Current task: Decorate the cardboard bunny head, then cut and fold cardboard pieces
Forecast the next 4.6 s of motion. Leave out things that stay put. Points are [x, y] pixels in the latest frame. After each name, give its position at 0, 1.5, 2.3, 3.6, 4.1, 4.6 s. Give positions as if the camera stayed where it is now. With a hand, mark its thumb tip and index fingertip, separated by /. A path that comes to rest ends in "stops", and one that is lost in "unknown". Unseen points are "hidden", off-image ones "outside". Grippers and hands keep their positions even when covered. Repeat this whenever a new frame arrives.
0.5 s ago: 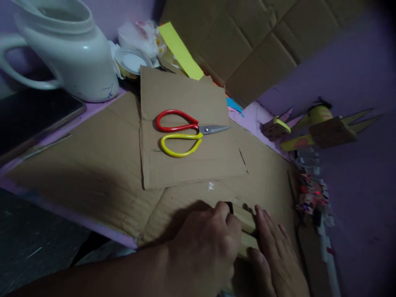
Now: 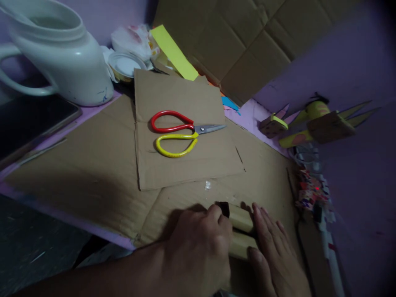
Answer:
creased, curled cardboard strip: [240, 233] [236, 231] [256, 245] [246, 232] [262, 234] [255, 234]
left hand: [215, 237]/[226, 244] [210, 218]/[221, 206] [241, 252]/[254, 218] unknown
right hand: [251, 246]/[252, 211] [251, 245]/[253, 212] [260, 250]/[277, 219] [259, 268]/[268, 252] unknown

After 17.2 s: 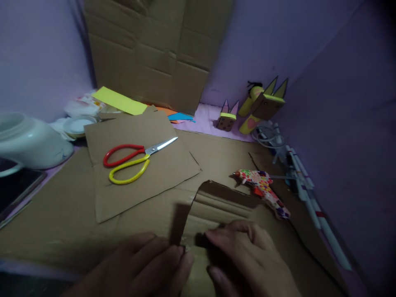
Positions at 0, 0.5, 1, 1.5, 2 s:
creased, curled cardboard strip: [213, 224] [208, 236] [202, 227] [192, 227] [189, 233]
left hand: [172, 270]/[190, 263] [170, 274]/[187, 260] [163, 267]/[180, 248] [162, 265]/[164, 279] [159, 273]/[158, 282]
right hand: [214, 264]/[209, 238] [210, 282]/[197, 275] [200, 269]/[192, 267] [193, 281]/[184, 273] outside/[177, 290]

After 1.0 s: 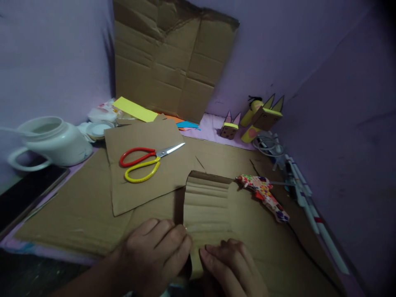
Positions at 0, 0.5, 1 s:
creased, curled cardboard strip: [209, 221] [200, 222] [197, 227]
left hand: [177, 251]/[190, 238] [174, 253]/[176, 266] [171, 260]/[170, 268]
right hand: [208, 258]/[201, 255] [201, 269]/[193, 261] [201, 281]/[187, 275]

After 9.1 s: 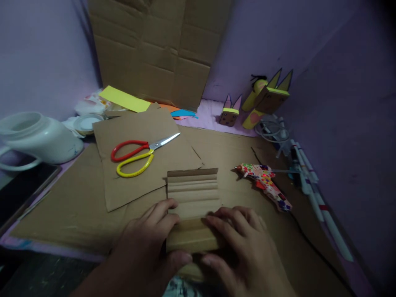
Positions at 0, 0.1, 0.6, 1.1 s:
creased, curled cardboard strip: [194, 213] [192, 211] [190, 210] [182, 218]
left hand: [178, 244]/[180, 227] [176, 236]/[179, 220] [187, 182]/[187, 172] [178, 187]/[185, 189]
right hand: [204, 254]/[207, 219] [200, 255]/[202, 223] [187, 248]/[187, 225] [173, 262]/[181, 231]

